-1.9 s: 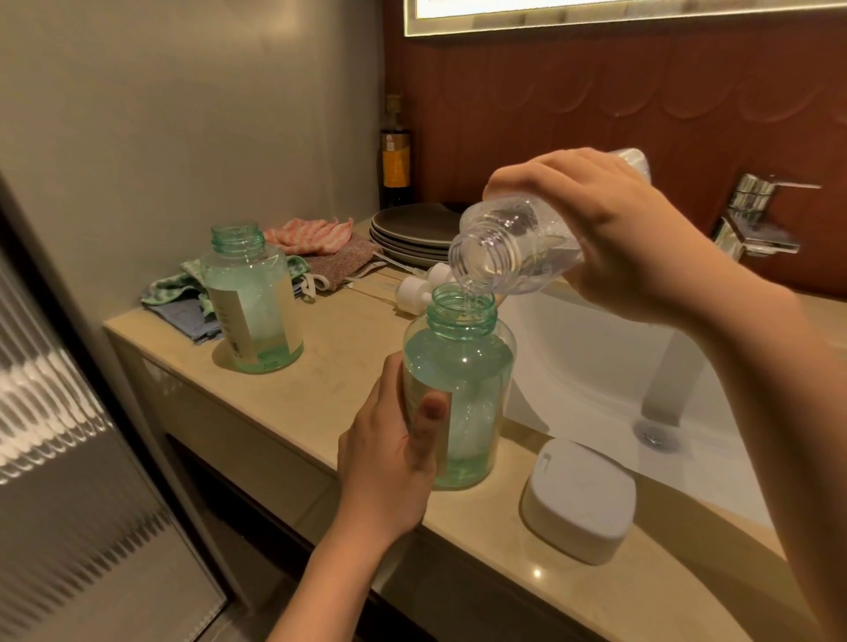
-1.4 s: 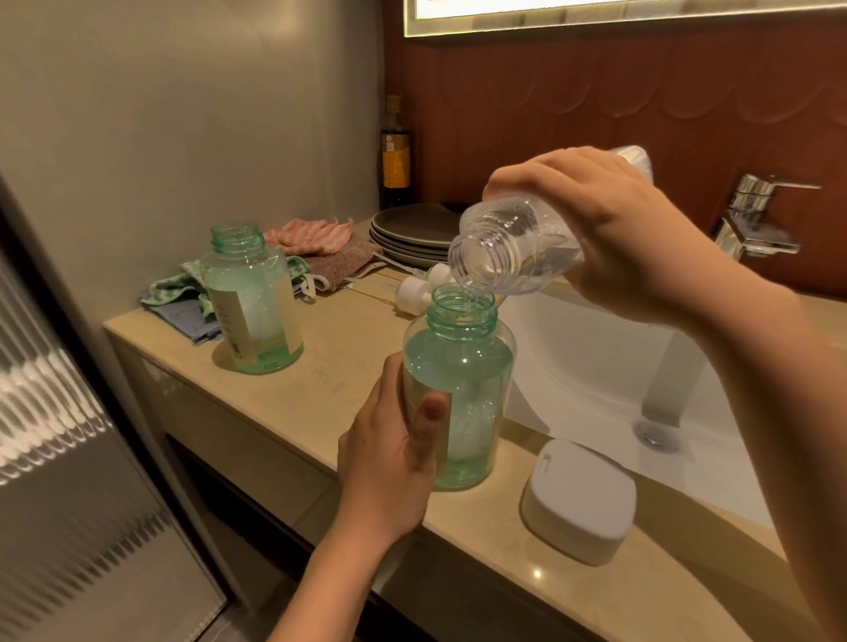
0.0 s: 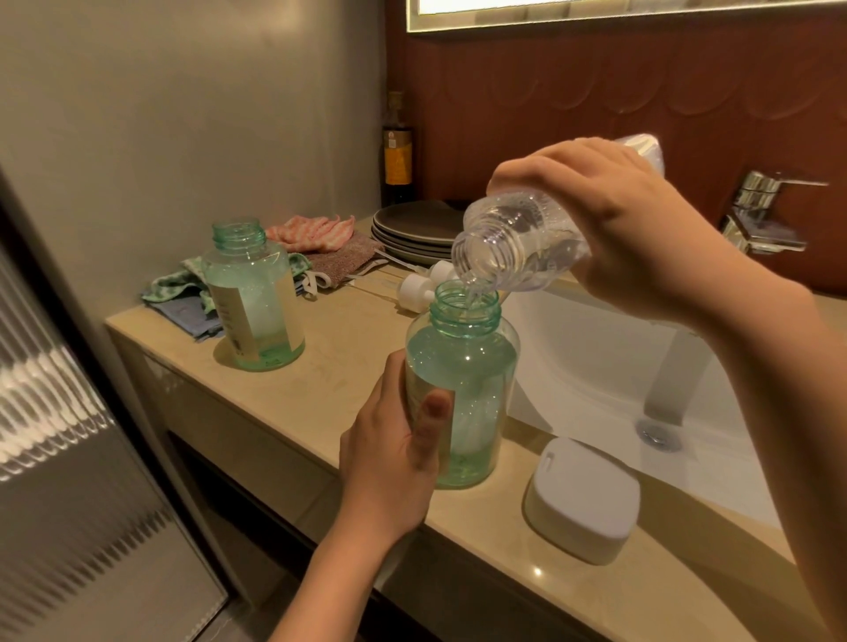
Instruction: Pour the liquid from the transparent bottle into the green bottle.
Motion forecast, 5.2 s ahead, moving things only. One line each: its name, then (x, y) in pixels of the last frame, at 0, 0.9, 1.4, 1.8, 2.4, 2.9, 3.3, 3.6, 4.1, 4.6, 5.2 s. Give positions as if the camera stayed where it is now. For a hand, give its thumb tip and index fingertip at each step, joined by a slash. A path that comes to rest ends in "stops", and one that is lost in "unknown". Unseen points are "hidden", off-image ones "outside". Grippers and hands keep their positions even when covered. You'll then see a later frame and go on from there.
tall transparent bottle: (553, 222) (554, 221) (554, 221) (555, 221) (557, 214) (558, 213) (558, 211) (558, 210) (559, 207) (561, 205) (562, 200)
right hand: (568, 252)/(490, 181) (568, 250)/(491, 180) (562, 251)/(491, 182) (563, 249)/(491, 180) (569, 240)/(493, 180) (566, 240)/(491, 178) (567, 239)/(494, 175) (572, 232)/(495, 174) (579, 228)/(495, 173) (585, 222)/(494, 170) (583, 209)/(495, 164)

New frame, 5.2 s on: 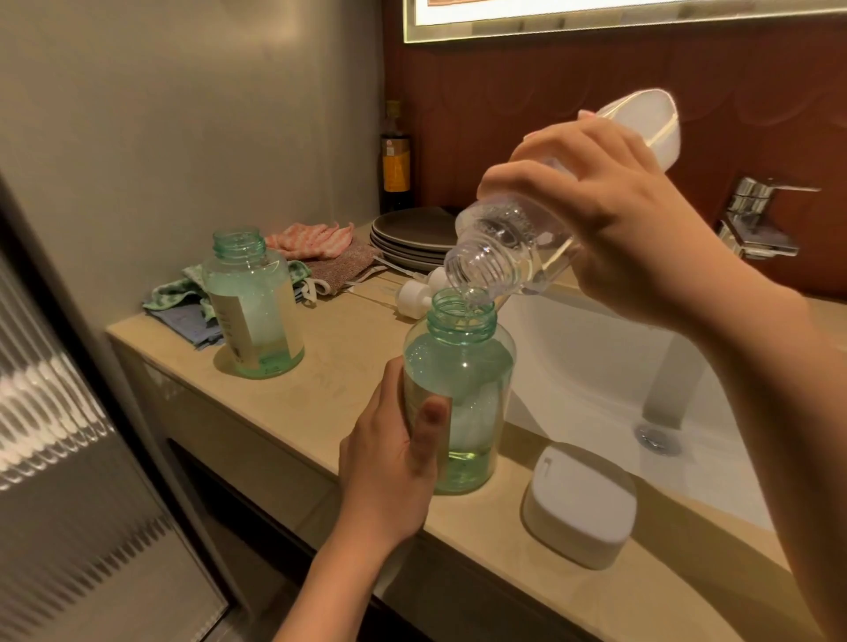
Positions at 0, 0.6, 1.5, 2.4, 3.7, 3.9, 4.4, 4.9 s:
tall transparent bottle: (556, 209) (565, 198) (596, 137) (563, 57) (558, 36) (559, 36) (581, 87) (564, 218)
right hand: (577, 218)/(490, 174) (572, 209)/(486, 174) (546, 202)/(482, 170) (507, 197)/(438, 182) (507, 199)/(428, 179) (505, 196)/(428, 175) (509, 195)/(453, 185) (572, 265)/(493, 202)

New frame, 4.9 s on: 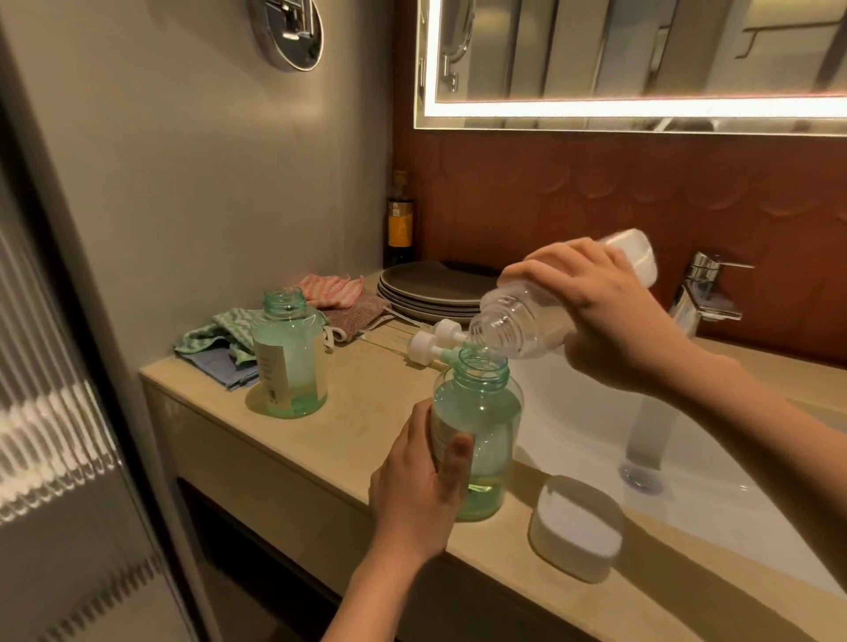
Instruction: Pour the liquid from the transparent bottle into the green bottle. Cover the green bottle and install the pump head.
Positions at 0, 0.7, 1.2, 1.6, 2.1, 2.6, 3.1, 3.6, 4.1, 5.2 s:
tall transparent bottle: (559, 297) (453, 296) (394, 318) (399, 321) (400, 321) (400, 321) (400, 321) (396, 323) (350, 269) (614, 454)
white square bottle cap: (576, 527) (576, 527) (576, 527) (576, 527) (576, 527) (567, 514) (466, 229) (400, 236) (372, 114) (667, 308)
green labelled bottle: (476, 437) (458, 431) stops
left hand: (468, 447)/(459, 418) (504, 464)/(436, 390) (496, 463)/(432, 390) (497, 462)/(431, 384) (498, 467)/(433, 387) (415, 417)/(405, 367) (429, 331)/(363, 266) (431, 333)/(371, 270) (408, 273)/(326, 164) (698, 472)/(572, 334)
right hand: (563, 327)/(502, 278) (440, 318)/(471, 237) (384, 335)/(407, 259) (403, 344)/(430, 263) (507, 422)/(497, 393) (552, 537)/(505, 456) (447, 230)/(450, 186) (381, 223)/(386, 195) (341, 86)/(336, 40) (692, 301)/(568, 226)

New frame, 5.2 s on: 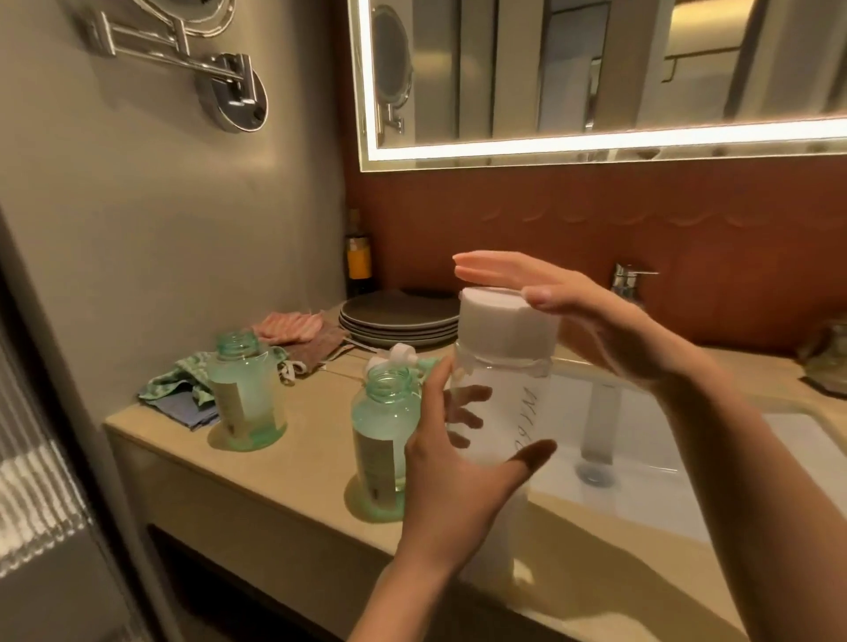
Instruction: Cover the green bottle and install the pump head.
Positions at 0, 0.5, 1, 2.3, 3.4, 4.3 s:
tall transparent bottle: (498, 443) (496, 440) (505, 438) (507, 438) (507, 446) (408, 324)
white square bottle cap: (507, 323) (505, 341) (511, 348) (517, 351) (516, 351) (412, 264)
left hand: (561, 450)/(465, 349) (558, 453)/(464, 357) (560, 461)/(474, 359) (561, 467)/(477, 360) (551, 469)/(472, 359) (442, 456)/(380, 381)
right hand: (506, 318)/(448, 263) (499, 323)/(444, 282) (486, 327)/(457, 316) (511, 351)/(466, 309) (496, 471)/(504, 339) (395, 332)/(432, 276)

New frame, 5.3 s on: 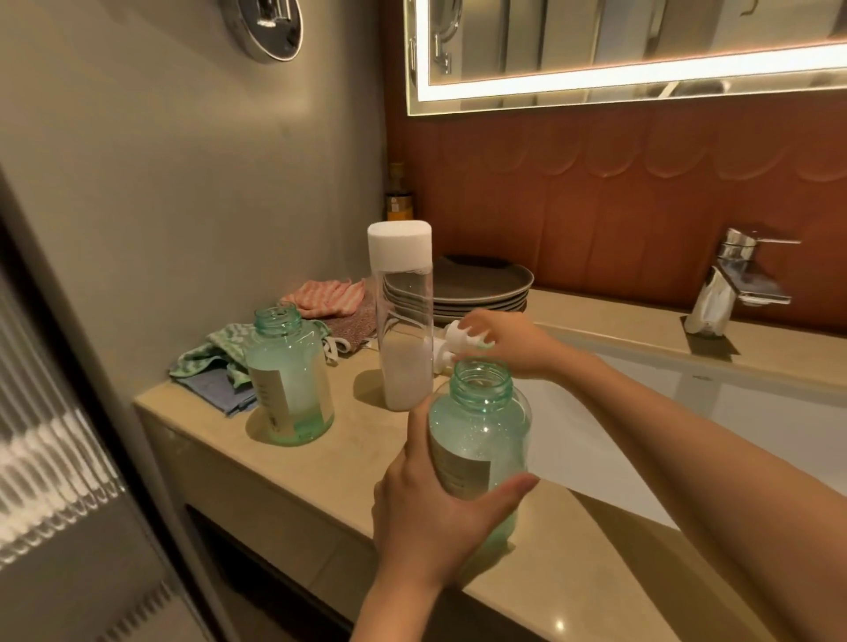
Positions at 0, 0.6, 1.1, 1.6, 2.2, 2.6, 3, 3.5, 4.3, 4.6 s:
green and white pump head: (464, 339) (455, 325) (578, 198) (551, 147) (492, 334) (490, 351) (485, 369) (480, 370) stops
right hand: (448, 355)/(455, 322) (456, 323)/(463, 294) (598, 103)/(582, 111) outside (469, 235)/(450, 236) (464, 258)/(450, 259) (482, 336)/(458, 259) (479, 399)/(445, 351) (493, 390)/(450, 340) (488, 379)/(443, 332)

